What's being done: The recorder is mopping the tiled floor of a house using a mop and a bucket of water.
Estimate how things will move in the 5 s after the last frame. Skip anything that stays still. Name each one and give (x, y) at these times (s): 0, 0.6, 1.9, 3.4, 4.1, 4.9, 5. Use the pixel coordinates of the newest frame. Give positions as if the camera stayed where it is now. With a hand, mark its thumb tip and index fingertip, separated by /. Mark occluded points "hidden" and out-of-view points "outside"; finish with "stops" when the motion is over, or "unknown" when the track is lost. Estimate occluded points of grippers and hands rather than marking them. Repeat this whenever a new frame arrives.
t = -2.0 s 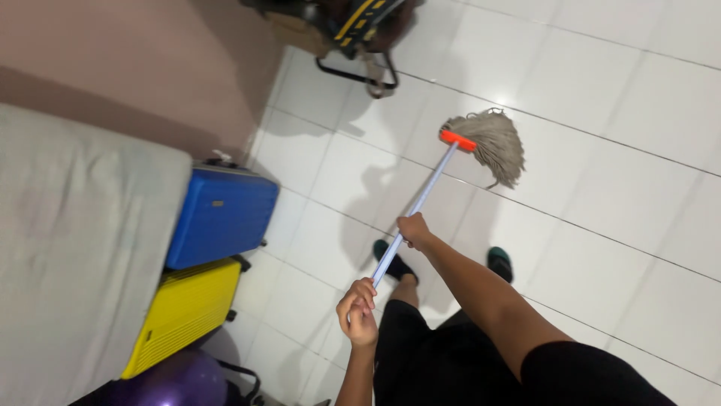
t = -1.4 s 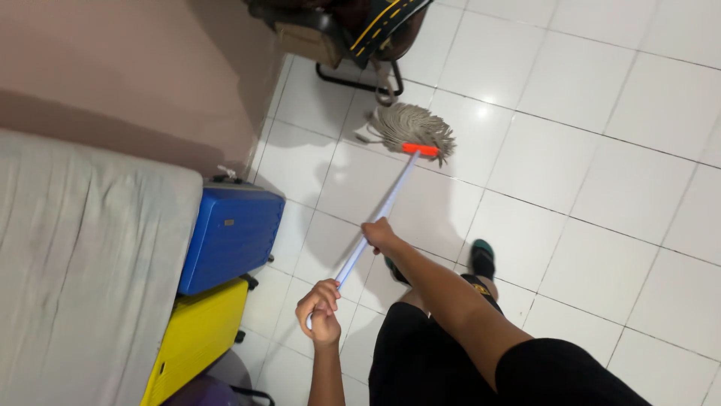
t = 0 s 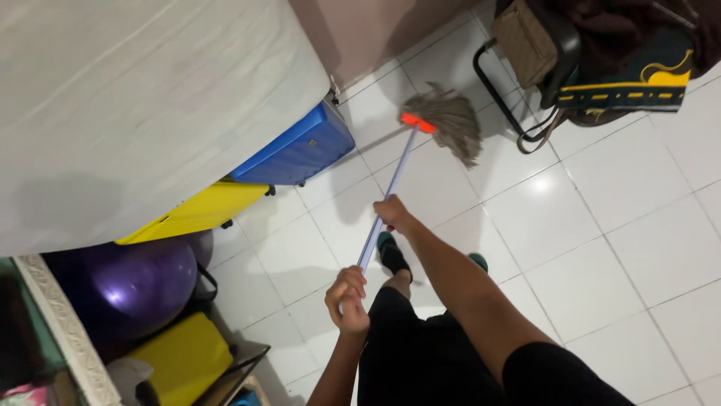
string mop with orange clamp and pale blue handle: (417, 125) (491, 136) (396, 85) (349, 116) (499, 105) (353, 213) (366, 211)
left hand: (354, 292)/(358, 299) (488, 298)/(477, 302) (424, 249)/(428, 256) (382, 282)/(386, 293) (473, 261)/(472, 270) outside (353, 404)/(353, 405)
right hand: (375, 207)/(382, 215) (451, 213)/(454, 216) (403, 181)/(406, 176) (362, 204)/(369, 192) (461, 194)/(467, 196) (346, 286)/(359, 274) (357, 278)/(368, 271)

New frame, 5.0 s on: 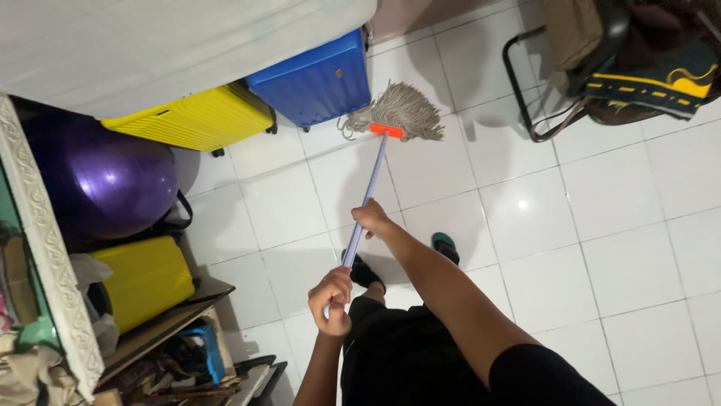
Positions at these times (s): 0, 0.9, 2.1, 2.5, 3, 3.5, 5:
string mop with orange clamp and pale blue handle: (386, 133) (463, 144) (400, 171) (509, 171) (343, 210) (181, 299) (129, 274)
left hand: (343, 300)/(341, 301) (405, 293)/(407, 303) (346, 331)/(345, 339) (422, 289)/(425, 294) (279, 367)/(287, 372) outside outside
right hand: (353, 213)/(363, 210) (416, 213)/(421, 215) (363, 237)/(371, 242) (441, 219)/(445, 227) (329, 259)/(335, 264) (220, 343)/(234, 335) (186, 332)/(204, 311)

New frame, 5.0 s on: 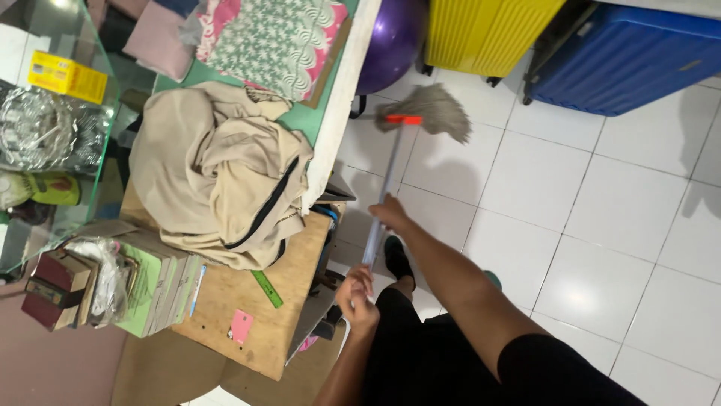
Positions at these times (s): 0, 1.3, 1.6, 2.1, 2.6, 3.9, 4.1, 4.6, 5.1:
string mop with orange clamp and pale blue handle: (402, 122) (671, 282) (527, 237) (411, 262) (408, 277) (368, 211) (390, 211) (568, 278) (682, 364)
left hand: (356, 287)/(365, 295) (546, 356)/(551, 362) (450, 401)/outside outside outside (447, 372)/(441, 375) (437, 374)/(435, 374) outside outside
right hand: (369, 209)/(384, 202) (547, 284)/(548, 289) (448, 285)/(454, 278) (378, 314)/(382, 312) (398, 297)/(400, 297) (401, 268)/(401, 268) (398, 269)/(397, 260) (479, 317)/(482, 309) (541, 346)/(541, 352)

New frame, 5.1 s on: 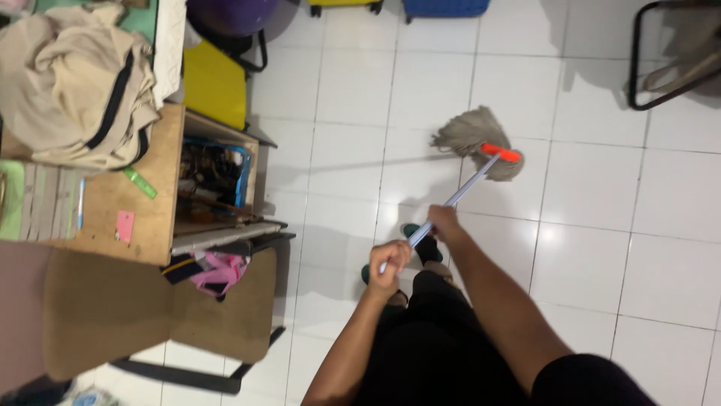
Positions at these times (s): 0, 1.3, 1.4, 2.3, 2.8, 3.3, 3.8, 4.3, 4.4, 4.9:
string mop with orange clamp and pale blue handle: (499, 155) (317, 219) (354, 219) (516, 267) (270, 278) (310, 303) (520, 336) (484, 344) (432, 338) (272, 377)
left hand: (397, 261)/(393, 266) (280, 371)/(280, 372) (322, 370)/(317, 369) (432, 372)/(427, 380) outside outside outside outside outside outside
right hand: (429, 209)/(429, 214) (303, 274)/(307, 273) (329, 268)/(334, 270) (443, 278)/(446, 283) (285, 322)/(289, 328) (302, 334)/(308, 335) (437, 327)/(442, 333) (417, 347)/(420, 353) (379, 353)/(383, 358) (271, 403)/(277, 396)

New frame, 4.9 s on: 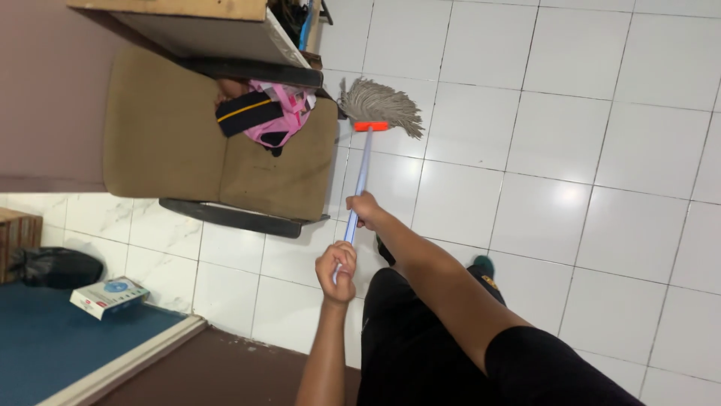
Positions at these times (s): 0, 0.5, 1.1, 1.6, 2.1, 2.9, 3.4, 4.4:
string mop with orange clamp and pale blue handle: (371, 129) (555, 164) (595, 210) (385, 195) (513, 189) (519, 176) (500, 188) (512, 186)
left hand: (345, 265)/(341, 264) (506, 284)/(495, 281) (477, 308)/(477, 316) (343, 355)/(340, 354) (442, 331)/(434, 323) (469, 302)/(478, 298) (488, 344)/(493, 341) (525, 356)/(532, 353)
right hand: (347, 203)/(350, 202) (475, 211)/(479, 213) (480, 245)/(488, 246) (342, 266)/(353, 255) (433, 242)/(436, 247) (460, 221)/(464, 222) (465, 240)/(467, 243) (481, 241)/(483, 249)

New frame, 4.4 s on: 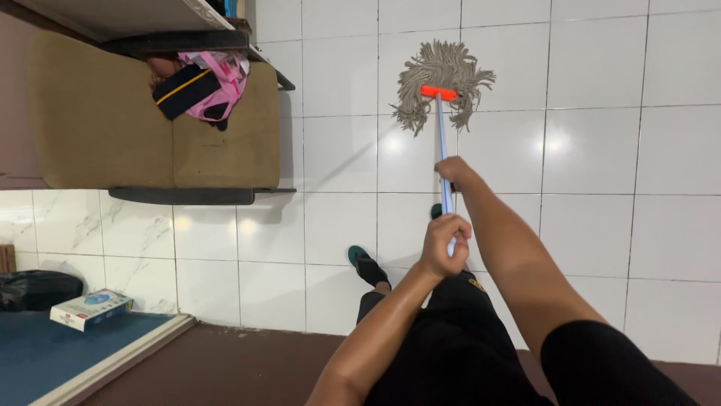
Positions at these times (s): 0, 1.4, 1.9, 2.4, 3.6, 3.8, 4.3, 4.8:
string mop with orange clamp and pale blue handle: (438, 95) (499, 37) (604, 134) (679, 300) outside outside outside outside
left hand: (459, 242)/(464, 237) (445, 157)/(445, 148) (488, 200)/(487, 194) (565, 241)/(579, 245) outside outside outside outside
right hand: (434, 171)/(438, 179) (434, 119)/(435, 129) (487, 161)/(483, 169) (557, 244)/(546, 244) outside outside outside outside

